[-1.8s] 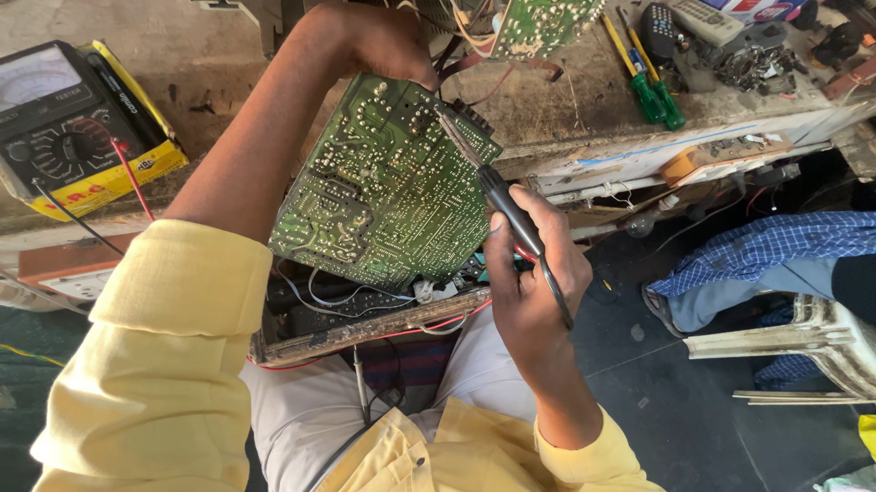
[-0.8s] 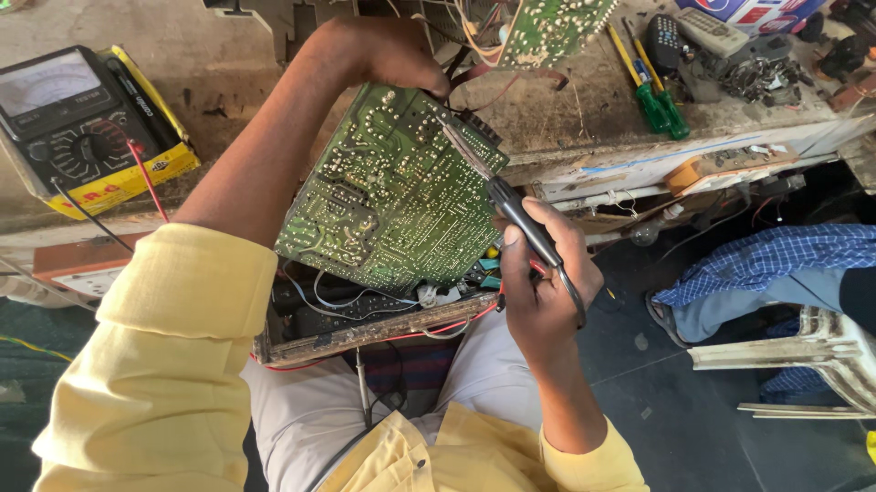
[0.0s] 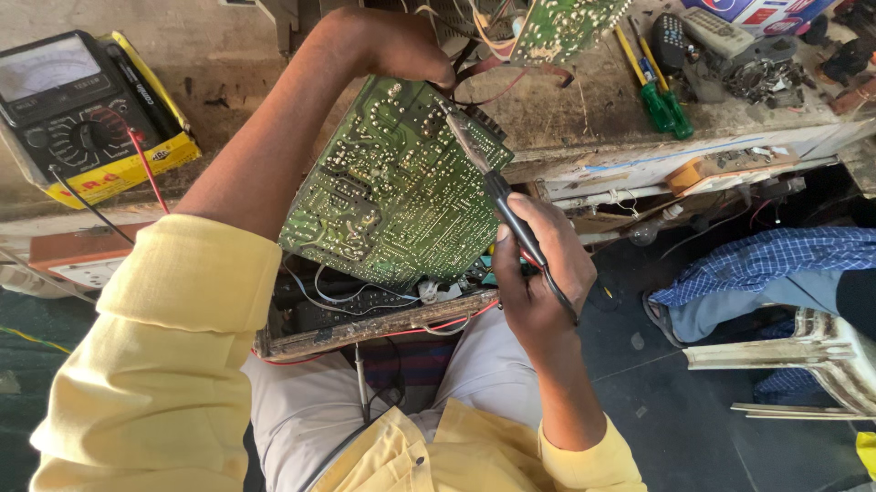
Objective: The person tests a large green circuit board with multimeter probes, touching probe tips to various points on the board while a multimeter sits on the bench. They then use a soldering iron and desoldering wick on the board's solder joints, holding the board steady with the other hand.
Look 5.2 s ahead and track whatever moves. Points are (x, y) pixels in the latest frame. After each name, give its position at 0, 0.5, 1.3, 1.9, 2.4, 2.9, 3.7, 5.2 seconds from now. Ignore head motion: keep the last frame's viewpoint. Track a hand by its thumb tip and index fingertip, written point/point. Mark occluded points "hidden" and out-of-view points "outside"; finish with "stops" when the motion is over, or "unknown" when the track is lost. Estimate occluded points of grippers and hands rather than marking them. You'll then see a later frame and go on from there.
left hand: (446, 87)/(420, 81) (442, 89)/(417, 85) (441, 90)/(419, 86) (443, 93)/(419, 89) (437, 93)/(416, 99) (432, 101)/(417, 97) (442, 98)/(440, 62) (432, 92)/(413, 88)
right hand: (505, 228)/(515, 197) (504, 223)/(518, 192) (500, 219)/(518, 185) (507, 219)/(528, 190) (515, 216)/(533, 185) (510, 216)/(529, 185) (509, 215)/(528, 184) (514, 223)/(524, 190)

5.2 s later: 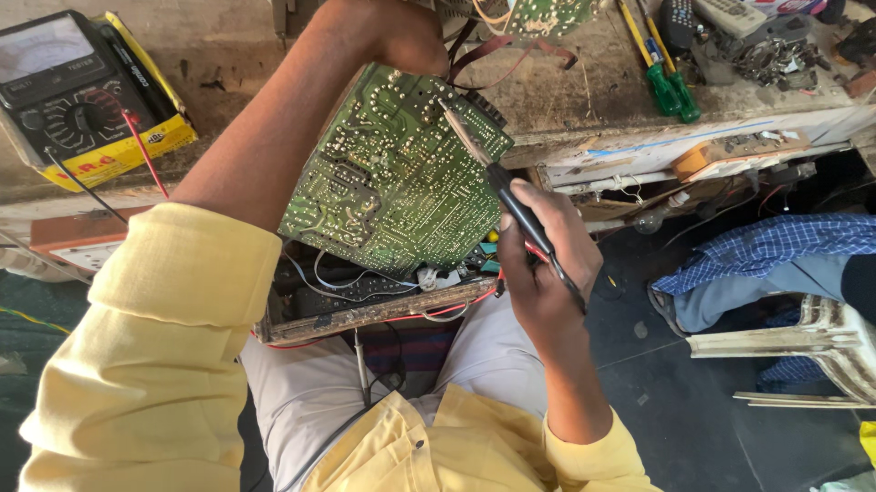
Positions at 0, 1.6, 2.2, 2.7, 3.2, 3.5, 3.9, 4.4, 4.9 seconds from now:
black-handled soldering iron: (501, 179) (495, 183) (522, 187) (630, 187) (768, 155) (853, 111) (831, 101) (776, 114) (776, 114)
small electronic component: hidden hidden hidden hidden (414, 173) (468, 223) (510, 225) (511, 228) (491, 252)
left hand: (429, 82)/(411, 77) (436, 87)/(419, 83) (452, 47)/(450, 54) (400, 2)/(398, 2) (393, 138)/(389, 146) (458, 201)/(462, 208) (496, 208)/(503, 214) (487, 222)/(504, 220) (474, 257)/(490, 234)
right hand: (508, 219)/(517, 186) (497, 226)/(511, 191) (525, 227)/(544, 197) (652, 198)/(643, 195) (794, 181)/(773, 183) outside/(854, 123) (871, 76)/(844, 96) (625, 202)/(613, 193) (500, 271)/(511, 254)

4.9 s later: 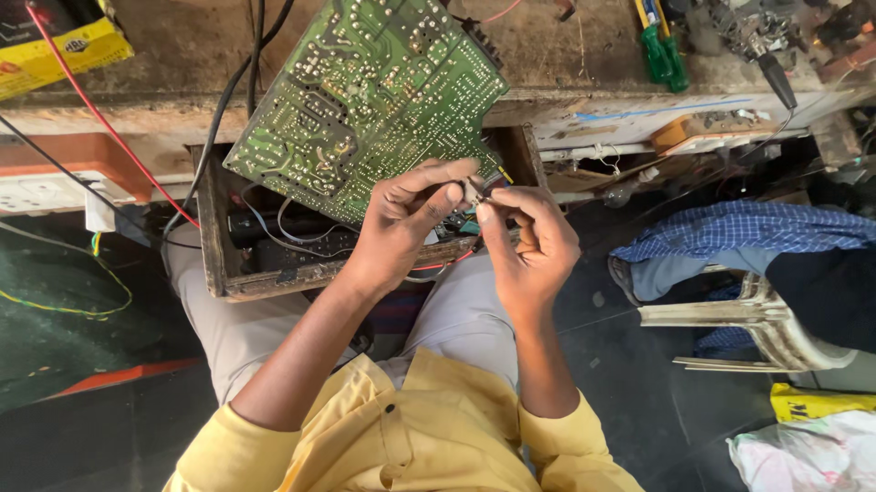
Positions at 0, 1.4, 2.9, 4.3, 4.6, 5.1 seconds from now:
red multimeter probe: (490, 223) (490, 223) (473, 241) (590, 207) (586, 155) (593, 165)
black multimeter probe: hidden hidden hidden (364, 198) (387, 152) (406, 124)
left hand: (457, 193)/(475, 170) (246, 304)/(243, 283) (227, 415)/(265, 444) (399, 181)/(405, 140) (425, 124)/(421, 55) (433, 102)/(436, 43)
right hand: (484, 211)/(496, 193) (575, 173)/(574, 153) (456, 271)/(465, 261) (578, 240)/(585, 197) (582, 232)/(566, 146) (536, 174)/(569, 151)

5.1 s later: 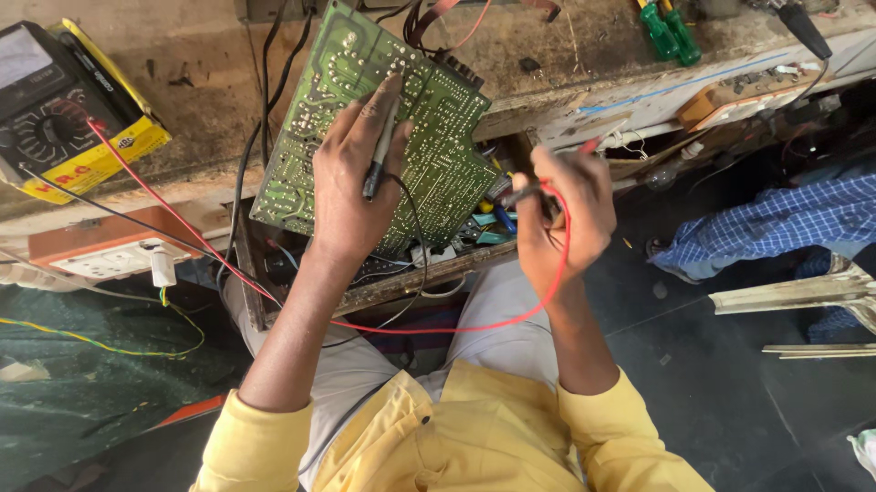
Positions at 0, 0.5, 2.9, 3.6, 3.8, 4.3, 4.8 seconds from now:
red multimeter probe: (572, 159) (589, 218) hidden hidden hidden hidden (562, 267)
black multimeter probe: (381, 153) (384, 141) hidden (424, 226) (398, 228) (377, 218) (326, 191)
folded banknotes: hidden hidden (622, 185) (489, 225) (482, 235) (451, 227) hidden
left hand: (403, 127)/(392, 73) (401, 119)/(392, 71) (396, 125)/(399, 106) (454, 217)/(457, 183) (437, 231)/(429, 188) (408, 214)/(397, 178) (363, 166)/(350, 148)
right hand: (521, 177)/(545, 149) (568, 207)/(579, 199) (613, 194)/(621, 179) (488, 222)/(481, 205) (476, 222)/(473, 206) (465, 221)/(453, 210) (469, 481)/(431, 478)

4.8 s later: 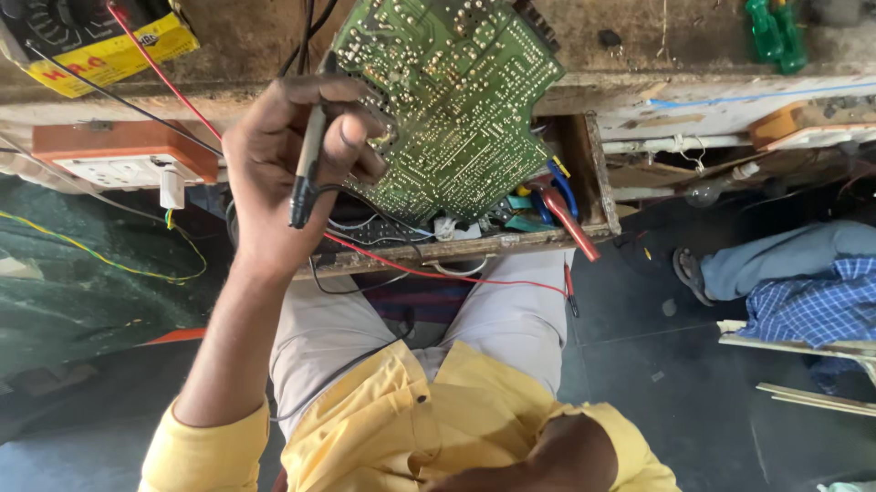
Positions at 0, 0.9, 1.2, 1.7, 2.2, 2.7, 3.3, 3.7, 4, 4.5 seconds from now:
red multimeter probe: (569, 287) (569, 287) (569, 287) (561, 291) (567, 350) (578, 74) (546, 57) (545, 43) stops
black multimeter probe: (311, 150) (229, 157) (279, 153) (368, 112) (410, 103) (427, 99) (444, 93) (473, 82) stops
left hand: (359, 127)/(351, 102) (333, 148)/(347, 146) (344, 134)/(355, 58) (421, 95)/(407, 41) (443, 72)/(443, 20) (453, 62)/(458, 9) (450, 57)/(458, 4) (452, 77)/outside (448, 58)/outside (450, 57)/outside
right hand: outside outside (581, 364)/(546, 327) (572, 312)/(557, 287) (538, 319)/(552, 306) (544, 46)/(562, 17) (510, 34)/(521, 10) (505, 17)/outside (503, 18)/outside (499, 17)/outside

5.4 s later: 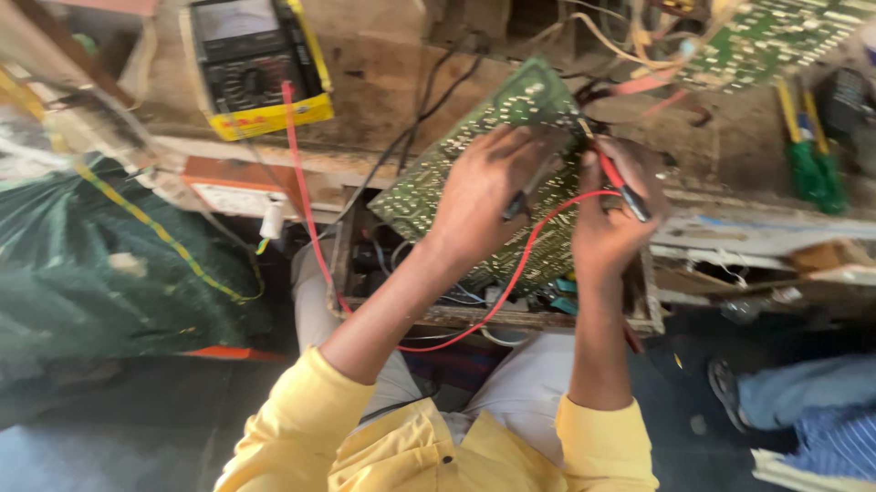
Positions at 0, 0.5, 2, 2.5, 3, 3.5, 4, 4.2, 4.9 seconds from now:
large green circuit board: (495, 178) (495, 178) (495, 178) (495, 178) (504, 236) (496, 216) (497, 183) (492, 190) (518, 204)
red multimeter probe: (616, 178) (615, 174) (498, 383) stops
black multimeter probe: (531, 187) (529, 188) (384, 354) (413, 379) (413, 379) (413, 379) (413, 379) (413, 379) hidden
left hand: (529, 199)/(555, 140) (521, 205)/(552, 148) (365, 340)/(386, 320) (440, 305)/(427, 270) (461, 295)/(422, 254) (450, 282)/(418, 250) (444, 282)/(426, 257) (441, 292)/(425, 279) (549, 361)/(555, 345)
right hand: (592, 155)/(601, 139) (592, 153)/(604, 136) (529, 389)/(520, 363) (553, 312)/(550, 294) (640, 334)/(644, 302) (488, 264)/(489, 265) (571, 295)/(573, 282) (633, 330)/(640, 318) (561, 349)/(568, 334)

